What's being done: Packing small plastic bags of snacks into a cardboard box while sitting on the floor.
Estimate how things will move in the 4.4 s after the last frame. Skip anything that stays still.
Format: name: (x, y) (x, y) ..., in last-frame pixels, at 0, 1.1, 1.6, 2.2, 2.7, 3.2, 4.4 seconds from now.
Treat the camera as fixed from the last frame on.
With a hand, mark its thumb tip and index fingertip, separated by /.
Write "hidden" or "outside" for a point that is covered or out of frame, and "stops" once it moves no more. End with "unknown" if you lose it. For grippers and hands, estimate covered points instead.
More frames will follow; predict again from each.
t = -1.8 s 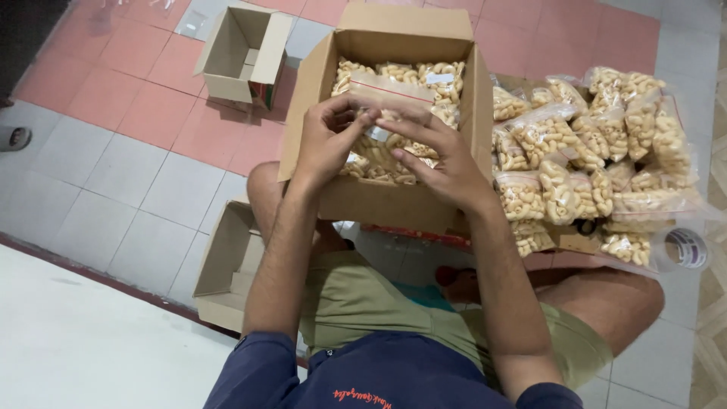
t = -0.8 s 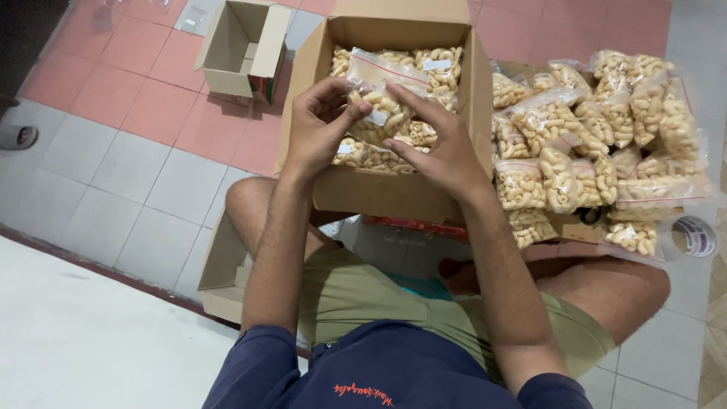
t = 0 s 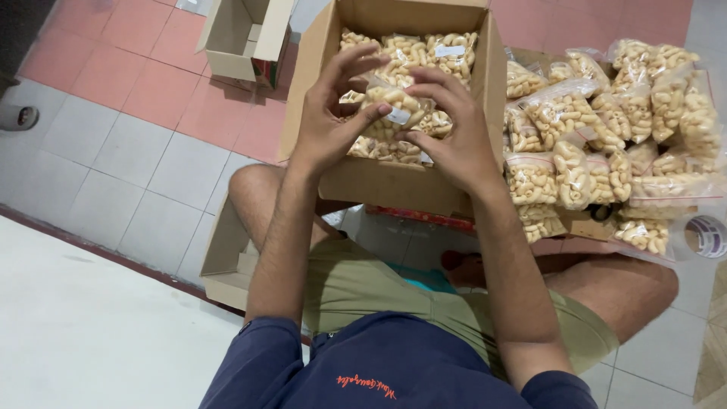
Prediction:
small labeled zip bag of snacks: (394, 106) (400, 98) (411, 91) (390, 81) (390, 78) (394, 89) (411, 104)
left hand: (392, 101)/(374, 47) (391, 122)/(397, 77) (379, 120)/(356, 78) (335, 134)/(340, 149) (340, 131)/(343, 147) (420, 146)/(422, 122) (438, 156)/(413, 82)
right hand: (398, 132)/(403, 89) (407, 120)/(416, 68) (420, 117)/(418, 69) (350, 132)/(349, 112) (363, 130)/(353, 115) (434, 146)/(439, 148) (453, 164)/(446, 148)

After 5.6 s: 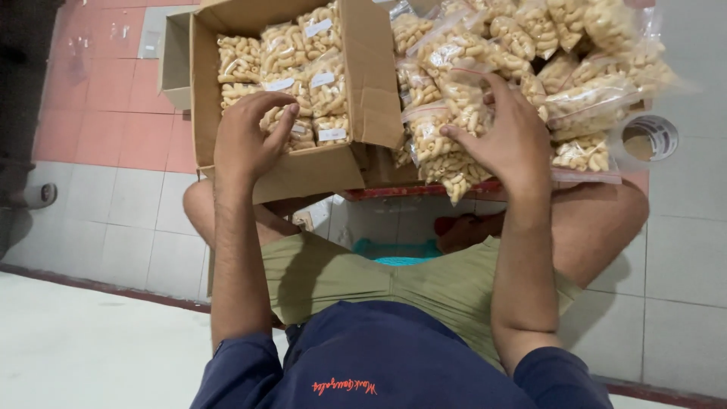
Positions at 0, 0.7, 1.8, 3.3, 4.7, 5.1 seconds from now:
small labeled zip bag of snacks: (468, 100) (492, 88) (443, 116) (453, 91) stops
left hand: (296, 105)/(296, 107) (293, 105)/(292, 109) (390, 137)/(395, 103) (432, 96)/(435, 79) (435, 96)/(425, 88) (436, 98)/(433, 77)
right hand: (442, 132)/(474, 77) (493, 80)/(511, 63) (475, 93)/(444, 86) (450, 93)/(484, 67) (462, 102)/(470, 76) (459, 98)/(510, 58)

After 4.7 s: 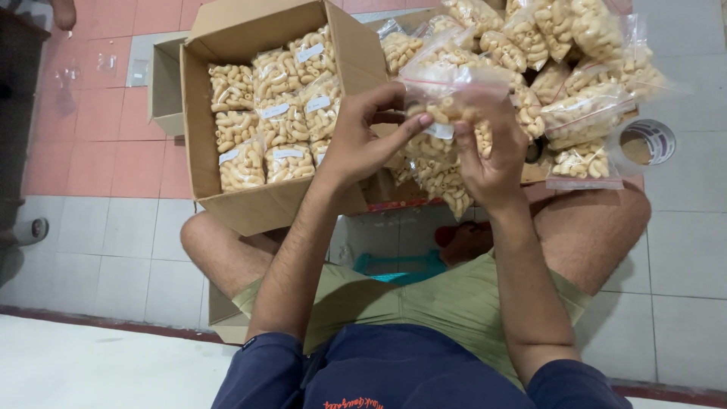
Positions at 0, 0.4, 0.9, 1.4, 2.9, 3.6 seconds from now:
small labeled zip bag of snacks: (452, 111) (451, 113) (453, 118) (449, 121) (438, 122) (432, 134)
left hand: (435, 117)/(424, 110) (436, 119)/(431, 99) (430, 115)/(430, 102) (436, 143)/(433, 116) (429, 124)/(424, 121) (409, 119)/(407, 105)
right hand: (460, 120)/(467, 94) (459, 117)/(508, 76) (431, 121)/(424, 105) (440, 142)/(448, 95) (402, 161)/(435, 85) (404, 187)/(426, 101)

